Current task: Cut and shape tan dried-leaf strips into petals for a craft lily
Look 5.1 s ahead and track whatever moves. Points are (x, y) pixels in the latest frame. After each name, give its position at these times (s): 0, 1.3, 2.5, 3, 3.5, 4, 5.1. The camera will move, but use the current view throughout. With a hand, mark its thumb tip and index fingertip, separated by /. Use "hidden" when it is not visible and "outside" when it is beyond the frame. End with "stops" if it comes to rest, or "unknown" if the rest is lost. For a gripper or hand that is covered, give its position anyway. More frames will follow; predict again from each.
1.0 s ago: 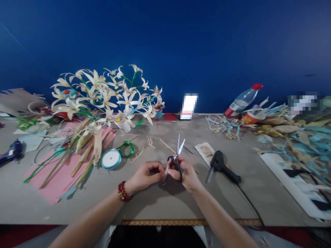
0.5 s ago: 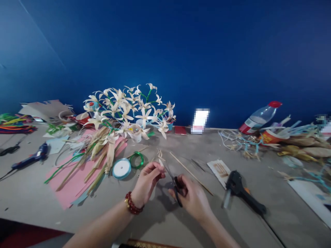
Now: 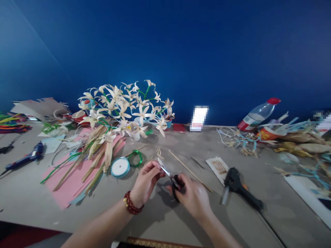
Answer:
black-handled scissors: (173, 180) (176, 184) (174, 182) (174, 183) (175, 186) (185, 173) (190, 171)
small tan dried-leaf petal: (160, 165) (161, 163) (160, 165) (161, 165) (163, 166) (169, 172) (175, 182)
left hand: (161, 167)/(159, 169) (162, 166)/(160, 170) (163, 168)/(160, 169) (162, 167)/(161, 169) (163, 170)/(162, 172) (168, 173)/(166, 178) (174, 182)/(172, 185)
right hand: (170, 185)/(177, 184) (169, 187)/(180, 190) (169, 187)/(180, 190) (168, 188)/(182, 190) (169, 191)/(182, 191) (173, 184)/(176, 177) (179, 181)/(183, 176)

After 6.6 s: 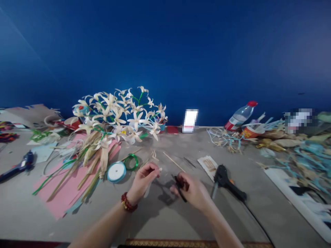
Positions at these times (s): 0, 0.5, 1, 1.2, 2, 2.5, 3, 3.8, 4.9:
black-handled scissors: (178, 184) (186, 198) (189, 210) stops
small tan dried-leaf petal: (160, 169) (160, 170) (174, 185) (173, 184) (173, 169) (174, 174) (176, 192) (176, 180) (173, 181)
thin wooden stick: (178, 165) (178, 165) (178, 165) (178, 165) (187, 167) (184, 173) (180, 176) (172, 176) (168, 184)
left hand: (159, 171)/(157, 172) (160, 170)/(159, 169) (174, 186)/(173, 182) (174, 186)/(176, 179) (174, 173)/(171, 172) (173, 174)/(172, 173) (175, 188)/(174, 191) (171, 183)/(170, 187) (171, 187)/(168, 193)
right hand: (171, 187)/(180, 187) (187, 205)/(189, 197) (179, 192)/(179, 192) (188, 181)/(186, 179) (182, 172)/(182, 174) (177, 180)/(181, 185) (184, 195)/(187, 193) (181, 184)/(181, 197) (175, 186)/(180, 207)

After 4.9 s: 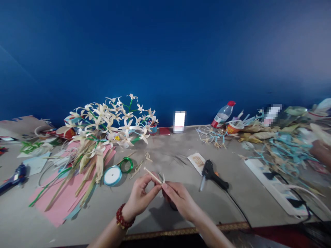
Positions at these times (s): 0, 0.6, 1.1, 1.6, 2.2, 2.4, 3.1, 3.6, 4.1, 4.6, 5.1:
small tan dried-leaf petal: (163, 179) (164, 190) (167, 179) (164, 187) (165, 178) (161, 187) (166, 177) (163, 180) (159, 182) (162, 179) (162, 180)
thin wooden stick: (159, 182) (161, 187) (162, 177) (161, 184) (158, 179) (158, 183) (177, 177) (173, 180) (174, 174) (164, 174) (164, 174)
left hand: (161, 185)/(159, 189) (159, 187)/(160, 189) (161, 182)/(159, 186) (158, 184)/(158, 187) (159, 182)/(158, 186) (159, 185)/(159, 189) (162, 181)/(160, 184) (158, 180)/(164, 174) (160, 177)/(159, 184) (159, 180)/(162, 183) (158, 182)/(160, 187)
right hand: (164, 183)/(169, 200) (166, 190)/(174, 210) (166, 182)/(170, 196) (168, 189)/(177, 210) (162, 182)/(168, 197) (164, 183)/(171, 204) (166, 183)/(167, 184) (165, 185)/(168, 185) (179, 176)/(178, 179) (168, 179)/(166, 182) (168, 180)/(166, 183)

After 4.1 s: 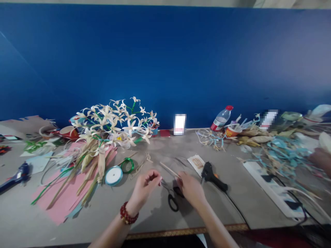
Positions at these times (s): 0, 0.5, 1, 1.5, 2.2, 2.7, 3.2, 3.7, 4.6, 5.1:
small tan dried-leaf petal: (160, 181) (163, 178) (163, 179) (164, 180) (165, 180) (166, 181) (165, 181) (165, 183) (164, 181) (166, 189)
thin wooden stick: (175, 174) (165, 172) stops
left hand: (161, 176)/(160, 183) (160, 179)/(162, 182) (159, 181)/(161, 186) (159, 183)/(161, 187) (159, 184)/(160, 190) (160, 184)/(161, 189) (159, 183)/(160, 189) (160, 183)/(160, 189) (158, 182)/(160, 179) (165, 185)/(165, 190)
right hand: (179, 176)/(178, 180) (169, 178)/(167, 181) (169, 179)/(167, 182) (167, 181)/(166, 183) (174, 176)/(172, 181) (172, 178)/(170, 182) (169, 181)/(169, 186) (169, 182)/(169, 186) (166, 187)/(166, 192) (173, 187)/(162, 184)

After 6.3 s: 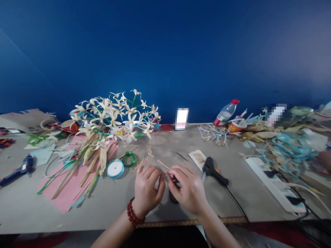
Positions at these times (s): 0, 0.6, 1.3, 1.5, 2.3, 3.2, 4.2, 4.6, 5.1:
small tan dried-leaf petal: (165, 175) (166, 176) (166, 177) (166, 178) hidden (166, 179) (165, 183) (167, 178) (165, 183)
left hand: (161, 176)/(165, 178) (160, 180)/(164, 184) (162, 180)/(164, 184) (162, 180)/(164, 186) (160, 180)/(163, 185) (161, 180)/(163, 185) (162, 179)/(162, 187) (165, 182)/(162, 186) (163, 185)/(162, 186)
right hand: (172, 176)/(168, 177) (180, 171)/(177, 172) (174, 178)/(171, 177) (173, 176)/(171, 180) (184, 174)/(181, 173) (170, 181)/(168, 182) (167, 180)/(169, 185) (172, 172)/(172, 178) (172, 186)/(164, 186)

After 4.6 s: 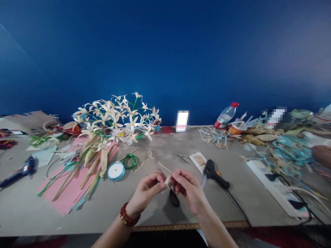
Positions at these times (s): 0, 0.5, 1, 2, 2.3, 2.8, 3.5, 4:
small tan dried-leaf petal: (168, 180) (166, 185) (168, 184) (168, 186) stops
left hand: (166, 184)/(163, 188) (164, 187)/(163, 188) (167, 186)/(165, 186) (167, 186)/(164, 187) (167, 186)/(165, 189) (167, 186)/(164, 189) (166, 188)/(163, 190) (166, 191)/(164, 194)
right hand: (173, 175)/(173, 180) (173, 188)/(165, 188) (175, 183)/(169, 183) (187, 174)/(182, 173) (175, 190)/(167, 189) (175, 192)/(167, 190) (180, 179)/(174, 180) (183, 174)/(180, 175)

